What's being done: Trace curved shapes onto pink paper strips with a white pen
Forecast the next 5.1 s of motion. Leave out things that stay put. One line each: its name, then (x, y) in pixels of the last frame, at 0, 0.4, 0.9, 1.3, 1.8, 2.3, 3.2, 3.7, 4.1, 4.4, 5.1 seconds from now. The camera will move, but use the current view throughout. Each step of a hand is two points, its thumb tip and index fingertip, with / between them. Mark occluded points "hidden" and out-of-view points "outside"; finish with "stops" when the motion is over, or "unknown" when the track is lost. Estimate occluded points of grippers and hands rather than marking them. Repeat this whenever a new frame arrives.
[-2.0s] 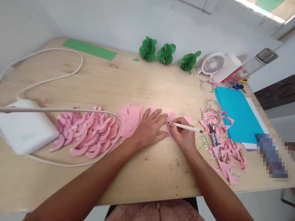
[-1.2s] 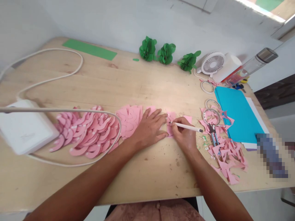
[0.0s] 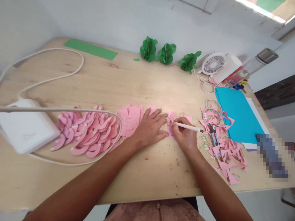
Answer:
white pen: (187, 126) (185, 127) (187, 126) (189, 127) (193, 126) (196, 130) (186, 134) stops
right hand: (174, 124)/(173, 125) (172, 124)/(171, 126) (174, 124)/(173, 125) (175, 123)/(173, 124) (178, 122)/(177, 122) (179, 128)/(179, 129) (173, 131)/(173, 130) (172, 131)/(171, 130) (173, 130)/(172, 130) stops

